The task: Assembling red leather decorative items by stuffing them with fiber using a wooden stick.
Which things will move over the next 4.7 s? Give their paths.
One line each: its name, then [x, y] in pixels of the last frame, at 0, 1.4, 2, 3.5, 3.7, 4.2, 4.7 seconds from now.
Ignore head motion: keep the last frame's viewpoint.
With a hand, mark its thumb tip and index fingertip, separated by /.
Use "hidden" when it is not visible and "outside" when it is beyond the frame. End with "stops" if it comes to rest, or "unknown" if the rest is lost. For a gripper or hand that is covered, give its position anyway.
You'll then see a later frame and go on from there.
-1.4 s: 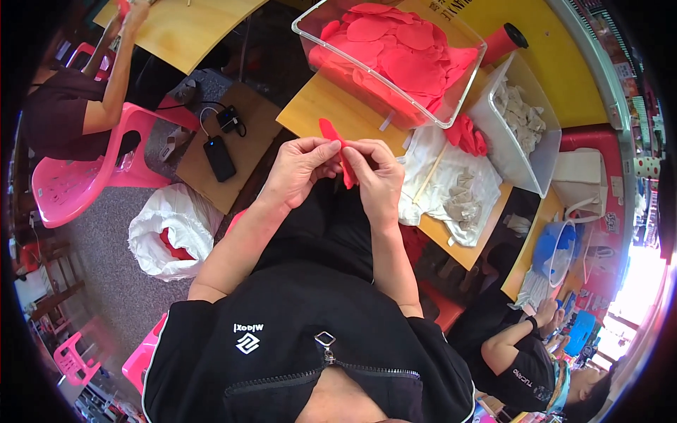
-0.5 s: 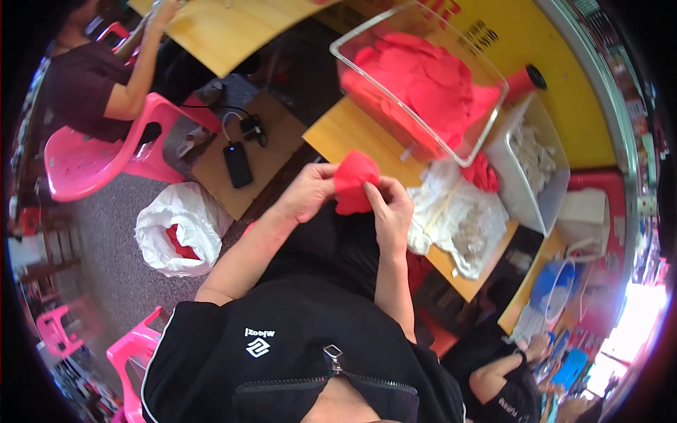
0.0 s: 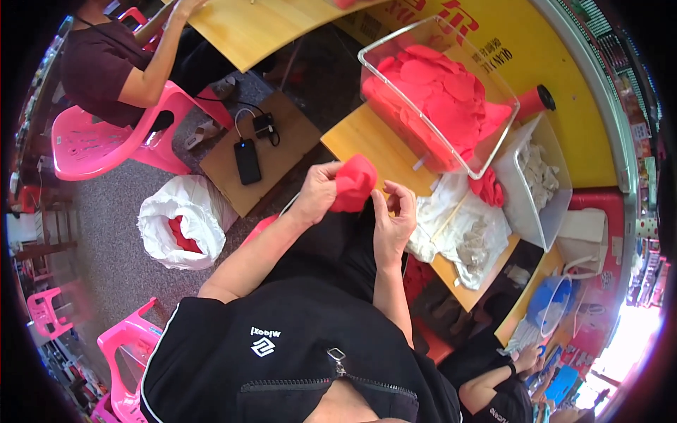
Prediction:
red leather piece: [354, 183] [362, 204] [361, 190] [355, 178] [354, 180] stops
left hand: [357, 179]/[363, 172] [353, 195]/[363, 195] [356, 191]/[361, 191] [348, 183]/[349, 175] [348, 181]/[352, 173] [349, 187]/[354, 178] [348, 189]/[352, 179]
right hand: [375, 194]/[387, 186] [369, 191]/[369, 189] [366, 197]/[370, 193] [353, 196]/[346, 200] [348, 197]/[341, 199] [355, 194]/[362, 189] [357, 197]/[362, 189]

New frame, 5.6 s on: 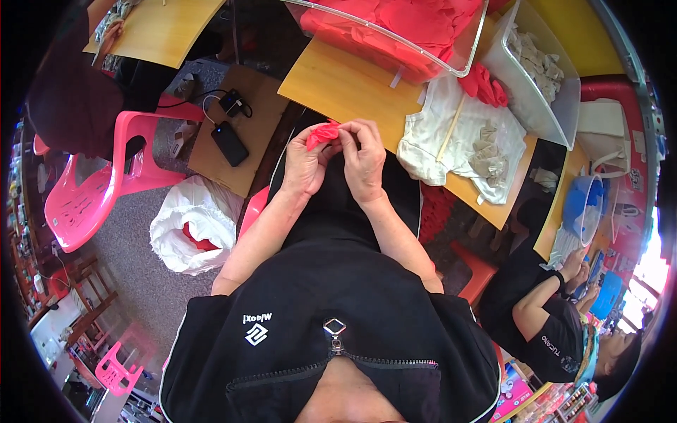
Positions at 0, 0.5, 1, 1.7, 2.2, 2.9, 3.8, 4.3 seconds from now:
red leather piece: [323, 133] [321, 132] [331, 132] [339, 132] [347, 139] [489, 82] stops
left hand: [327, 133]/[329, 126] [318, 131]/[325, 126] [326, 136]/[336, 127] [327, 134]/[345, 132] [326, 126]/[332, 125] [325, 152]/[332, 151] [329, 150]/[335, 153] [328, 114]/[321, 91]
right hand: [340, 134]/[344, 130] [342, 131]/[345, 124] [345, 133]/[344, 132] [355, 136]/[354, 127] [374, 137]/[374, 134] [518, 100]/[519, 95] outside outside

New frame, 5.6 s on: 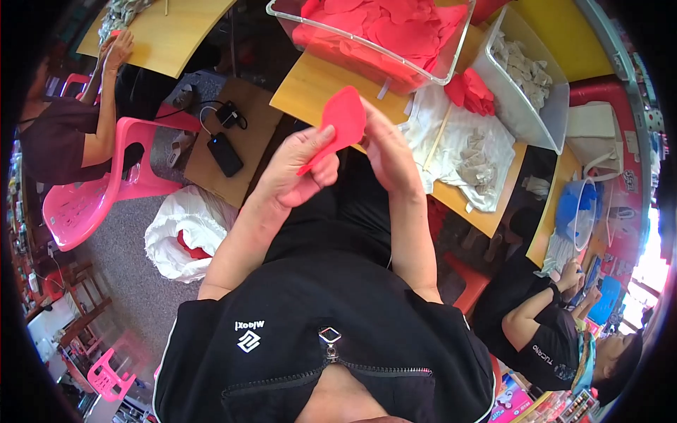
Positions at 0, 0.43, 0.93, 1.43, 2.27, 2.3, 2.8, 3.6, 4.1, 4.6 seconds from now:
red leather piece: [342, 122] [335, 131] [327, 149] [349, 147] [329, 171] [325, 174] [339, 174] [336, 141] [343, 133] [338, 148]
left hand: [327, 125]/[339, 135] [306, 144]/[321, 155] [313, 155]/[319, 155] [330, 146]/[336, 145] [324, 158]/[324, 162] [323, 158]/[324, 163] [334, 169]/[332, 166] [337, 139]/[337, 132] [341, 136]/[342, 130] [337, 152]/[342, 144]
right hand: [373, 115]/[349, 98] [360, 114]/[357, 113] [340, 143]/[339, 137] [353, 174]/[353, 173] [331, 165]/[337, 155] [325, 169]/[332, 158] [347, 175]/[347, 170] [334, 154]/[349, 133] [345, 141]/[351, 137] [344, 151]/[351, 146]

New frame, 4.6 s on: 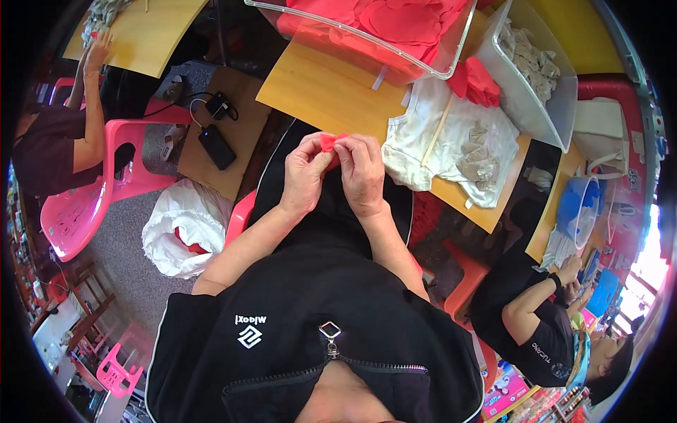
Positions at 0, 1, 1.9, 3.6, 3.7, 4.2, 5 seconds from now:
red leather piece: [331, 145] [335, 149] [319, 138] [317, 144] [316, 143] [329, 146] [336, 141]
left hand: [329, 149]/[335, 140] [339, 152]/[341, 144] [314, 142]/[314, 130] [321, 147]/[323, 135] [321, 144]/[322, 131] [324, 146]/[330, 142] [309, 135]/[322, 129]
right hand: [337, 148]/[344, 143] [351, 149]/[347, 143] [333, 150]/[327, 158] [327, 157]/[331, 150] [324, 158]/[330, 151] [345, 139]/[341, 142] [353, 143]/[354, 141]

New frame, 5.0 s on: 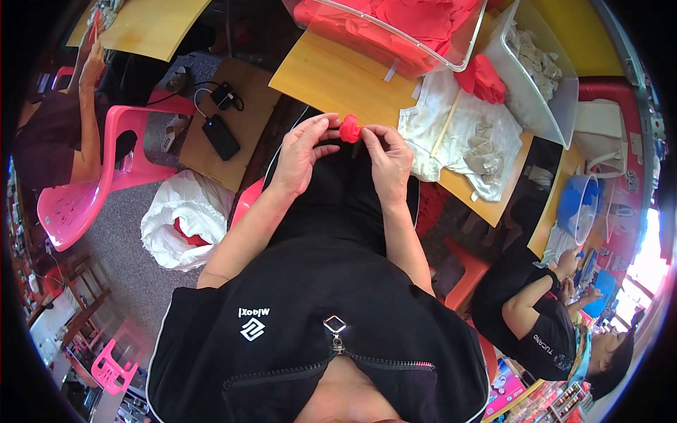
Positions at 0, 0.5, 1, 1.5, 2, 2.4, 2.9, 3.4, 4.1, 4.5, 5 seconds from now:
red leather piece: [349, 129] [346, 126] [347, 120] [333, 122] [339, 134] [341, 132] [337, 141] [353, 179] [361, 183] [368, 173] [357, 166]
wooden stick: [445, 123] [445, 123] [445, 123] [445, 123] [445, 123] [445, 123] [456, 126] [402, 154] [421, 217] [415, 215] [399, 207]
left hand: [323, 121]/[335, 116] [327, 115]/[333, 114] [341, 132]/[341, 122] [321, 121]/[312, 131] [323, 123]/[333, 113] [324, 125]/[323, 122] [326, 137]/[326, 134] [343, 166]/[353, 153] [356, 182]/[356, 152] [362, 181]/[363, 158] [340, 160]/[348, 149]
right hand: [366, 132]/[367, 130] [375, 130]/[370, 129] [362, 134]/[361, 132] [357, 140]/[360, 141] [348, 149]/[343, 148] [454, 113]/[464, 110] [460, 128]/[469, 116] [387, 169]/[386, 159] [385, 181]/[390, 183] [385, 176]/[395, 166] [409, 199]/[413, 178]

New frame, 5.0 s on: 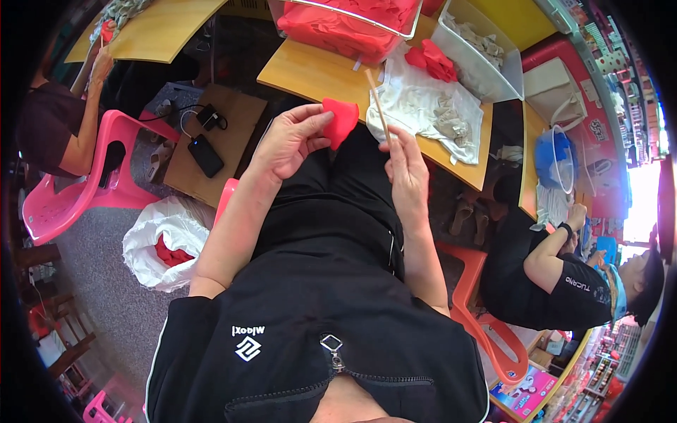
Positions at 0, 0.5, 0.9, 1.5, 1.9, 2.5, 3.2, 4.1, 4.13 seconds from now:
wooden stick: [383, 119] [368, 155] [363, 154] [354, 156] [346, 155] [345, 154] [344, 157] [348, 152] [347, 152]
left hand: [325, 113]/[330, 108] [326, 114]/[329, 104] [342, 128]/[341, 115] [337, 120]/[340, 119] [321, 105]/[331, 107] [323, 107]/[332, 111] [323, 112]/[332, 113] [314, 101]/[333, 106] [315, 101]/[333, 107]
right hand: [392, 143]/[391, 128] [390, 174]/[388, 160] [375, 165]/[372, 154] [365, 165]/[360, 157] [361, 163]/[354, 157] [360, 162]/[353, 157] [351, 164]/[343, 161] [358, 160]/[348, 166] [357, 160]/[348, 166]

